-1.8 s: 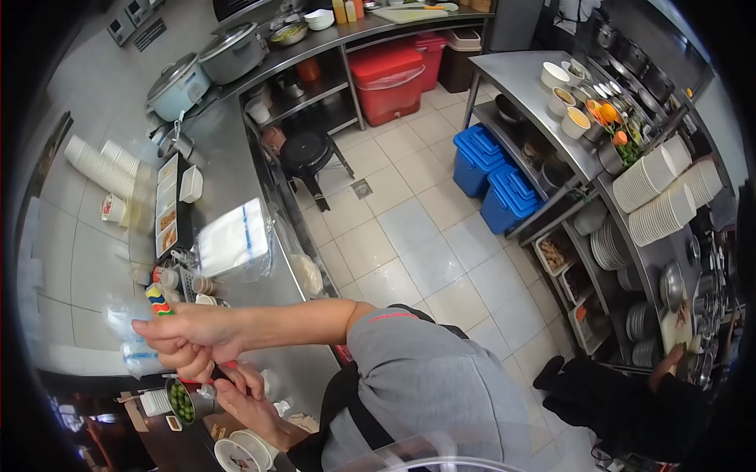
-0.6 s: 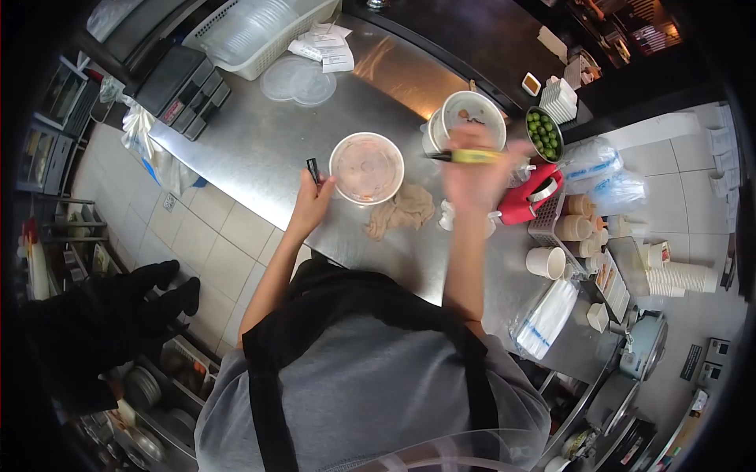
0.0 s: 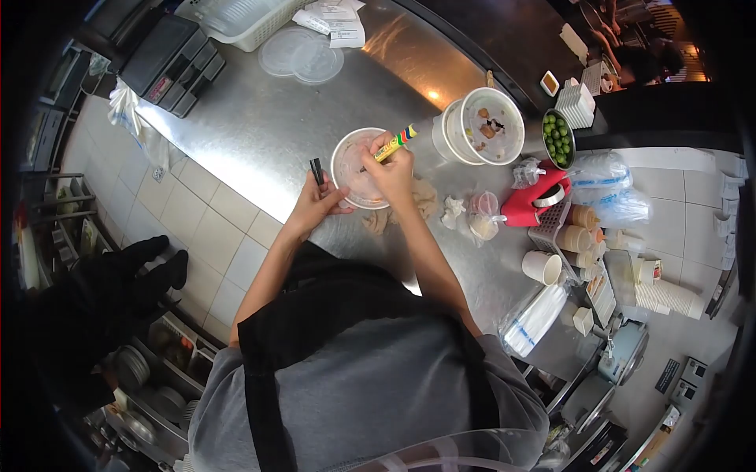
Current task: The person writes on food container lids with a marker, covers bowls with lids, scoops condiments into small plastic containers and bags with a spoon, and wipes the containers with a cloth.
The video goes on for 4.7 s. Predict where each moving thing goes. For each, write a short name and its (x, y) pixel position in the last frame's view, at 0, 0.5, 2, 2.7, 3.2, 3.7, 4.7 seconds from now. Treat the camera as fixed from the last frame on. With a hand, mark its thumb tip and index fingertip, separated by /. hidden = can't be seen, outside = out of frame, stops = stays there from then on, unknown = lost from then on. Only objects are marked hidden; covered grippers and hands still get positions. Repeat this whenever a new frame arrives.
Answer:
yellow marker: (391, 146) (394, 145) (411, 138) (435, 132) (441, 165) (550, 213) (570, 185)
black marker cap: (317, 170) (316, 171) (317, 171) (330, 150) (404, 196) (537, 223) hidden
left hand: (344, 189)/(331, 179) (344, 189)/(330, 179) (345, 189)/(331, 180) (349, 165)/(338, 160) (412, 206)/(401, 194) (449, 239)/(451, 221) (488, 422)/(483, 416)
right hand: (364, 150)/(376, 156) (370, 149)/(380, 156) (385, 143)/(393, 149) (397, 124)/(408, 137) (484, 180)/(516, 162) (583, 228)/(588, 223) (462, 424)/(460, 421)

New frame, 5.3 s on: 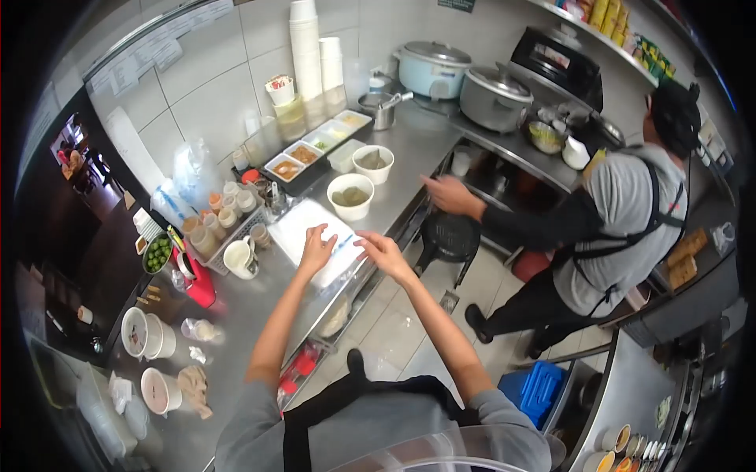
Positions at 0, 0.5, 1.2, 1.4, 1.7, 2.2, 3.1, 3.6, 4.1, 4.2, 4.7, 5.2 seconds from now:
white paper bowl with leaf-wrapped food: (350, 196) (342, 192) (295, 214) (250, 309) (235, 444) outside (181, 436) stops
white paper bowl with leaf-wrapped food: (372, 163) (366, 159) (356, 177) (303, 240) (238, 377) (174, 444) (151, 430) stops
clear round plastic lid: (137, 420) (137, 420) (137, 420) (137, 420) (137, 420) (137, 420) (137, 420) (157, 468) (139, 417) (161, 413) (183, 395) (209, 369)
left hand: (335, 240)/(326, 230) (334, 195)/(330, 206) (282, 238)/(282, 242) (255, 341)/(257, 341) (263, 463)/(270, 465) outside (144, 441)/(139, 438) outside (128, 459)/(133, 452) (144, 454)/(152, 446) (166, 446)/(156, 438) (185, 441)/(169, 432)
right hand: (363, 242)/(357, 234) (385, 160)/(390, 163) (377, 183)/(370, 177) (331, 238)/(318, 235) (261, 361)/(249, 361) (178, 437)/(174, 431) (153, 421)/(152, 414) (121, 408)/(123, 401) (113, 410)/(110, 407) (133, 404)/(131, 402) (164, 390)/(161, 386) (196, 361)/(193, 356)

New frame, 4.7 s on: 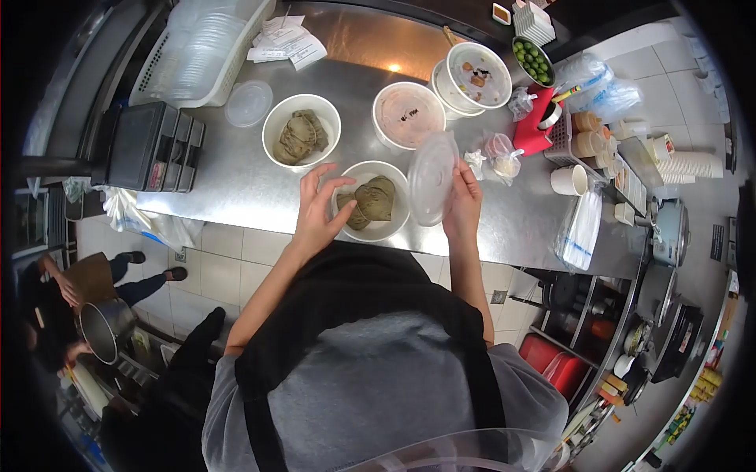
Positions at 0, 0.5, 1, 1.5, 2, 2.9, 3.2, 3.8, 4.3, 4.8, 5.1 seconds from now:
white paper bowl with leaf-wrapped food: (373, 201) (374, 201) (380, 210) (375, 210) (379, 216) (379, 216) (379, 216) (379, 216) (379, 216) (367, 205) (359, 188)
clear round plastic lid: (432, 178) (464, 184) (425, 192) (410, 191) (488, 202) (449, 189) (454, 192) (448, 222) (458, 222) (426, 220) (422, 211)
left hand: (350, 203)/(349, 180) (383, 223)/(379, 195) (383, 210)/(375, 190) (367, 190)/(359, 183) (391, 187)/(392, 175) unknown
right hand: (456, 170)/(451, 157) (492, 185)/(490, 175) (430, 172)/(419, 161) (429, 172)/(419, 161) (506, 181)/(496, 166) (457, 182)/(450, 163) (462, 184)/(455, 163) (470, 230)/(470, 212) (457, 214)/(450, 198) (425, 211)/(416, 202) (445, 192)/(437, 181)

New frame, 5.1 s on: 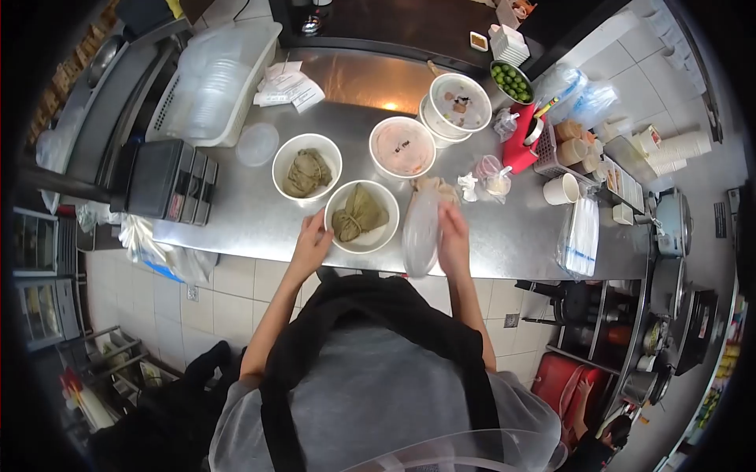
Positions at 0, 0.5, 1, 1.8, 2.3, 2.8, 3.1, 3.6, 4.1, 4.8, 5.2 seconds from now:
white paper bowl with leaf-wrapped food: (361, 216) (376, 235) (372, 225) stops
clear round plastic lid: (421, 232) (376, 234) (371, 223) (438, 203) (442, 205) (394, 209) (392, 213) (401, 204) (409, 208) (369, 223) (368, 222)
left hand: (331, 231)/(329, 207) (325, 210)/(351, 207) (342, 208)/(346, 201) (420, 169)/(419, 167) (431, 168)/(431, 166) (323, 166)/(310, 142) unknown
right hand: (438, 211)/(431, 201) (390, 202)/(382, 196) (396, 200)/(386, 185) (449, 210)/(447, 197) (462, 205)/(458, 190) (427, 192)/(421, 177) (422, 192)/(416, 177) (433, 186)/(426, 169) (441, 191)/(435, 174) (396, 201)/(389, 188) (394, 203)/(392, 188)

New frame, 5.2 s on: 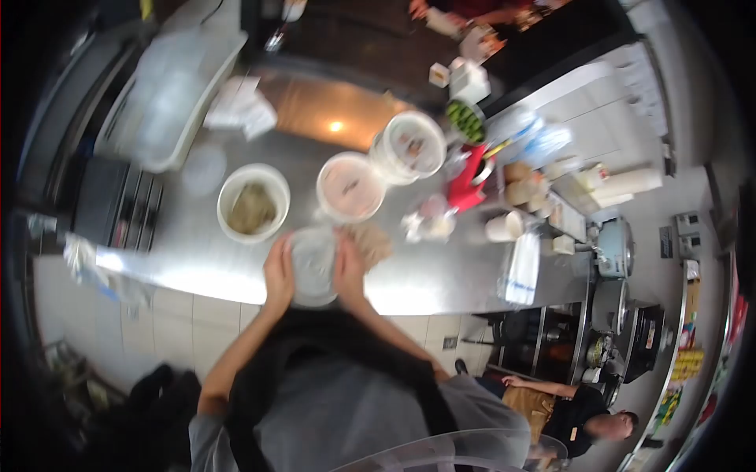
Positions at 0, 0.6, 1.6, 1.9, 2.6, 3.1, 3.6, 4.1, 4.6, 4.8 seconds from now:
clear round plastic lid: hidden hidden hidden hidden hidden (160, 60) (224, 136) (256, 199) (254, 195) (247, 191)
right hand: (341, 247)/(339, 231) (337, 242)/(331, 245) (352, 171)/(346, 158) (215, 74)/(208, 66) (184, 74)/(187, 75) (167, 40)/(171, 40) (230, 109)/(220, 102) (273, 173)/(260, 161) (266, 175)/(263, 152) (251, 169)/(260, 145)

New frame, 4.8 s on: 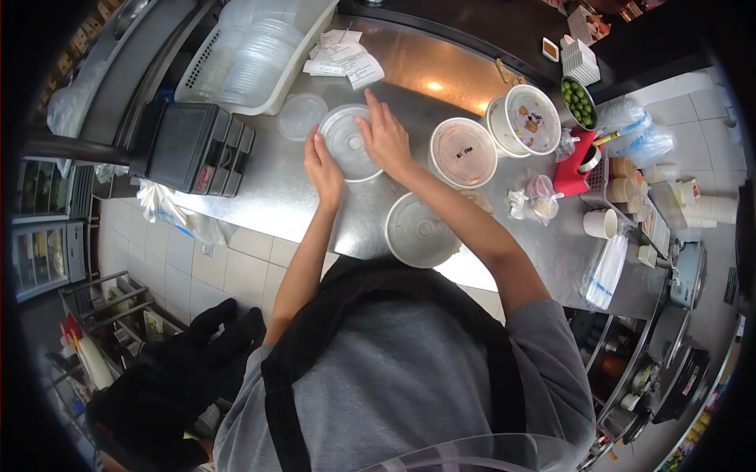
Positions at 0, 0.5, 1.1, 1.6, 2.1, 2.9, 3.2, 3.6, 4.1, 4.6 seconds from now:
white paper bowl with leaf-wrapped food: (353, 144) (354, 137) (350, 137) (350, 139) (332, 137) (343, 123) (341, 126) (342, 120) (478, 145) (613, 272)
clear round plastic lid: (353, 143) (354, 135) (351, 135) (351, 137) (331, 134) (342, 120) (341, 123) (340, 117) (479, 140) (616, 267)
left hand: (318, 136)/(317, 127) (321, 114)/(321, 116) (324, 106)/(336, 108) (325, 107)/(334, 111) (323, 106)/(326, 103) (335, 89)/(334, 91) (332, 94)/(330, 96) (321, 89)/(328, 82) (478, 106)/(467, 88) (588, 355)/(599, 325)
right hand: (359, 121)/(370, 97) (357, 99)/(362, 114) (356, 100)/(353, 103) (358, 102)/(351, 100) (351, 102)/(354, 108) (359, 88)/(362, 102) (359, 91)/(364, 101) (478, 192)/(501, 172) (534, 366)/(540, 356) (591, 362)/(590, 349)

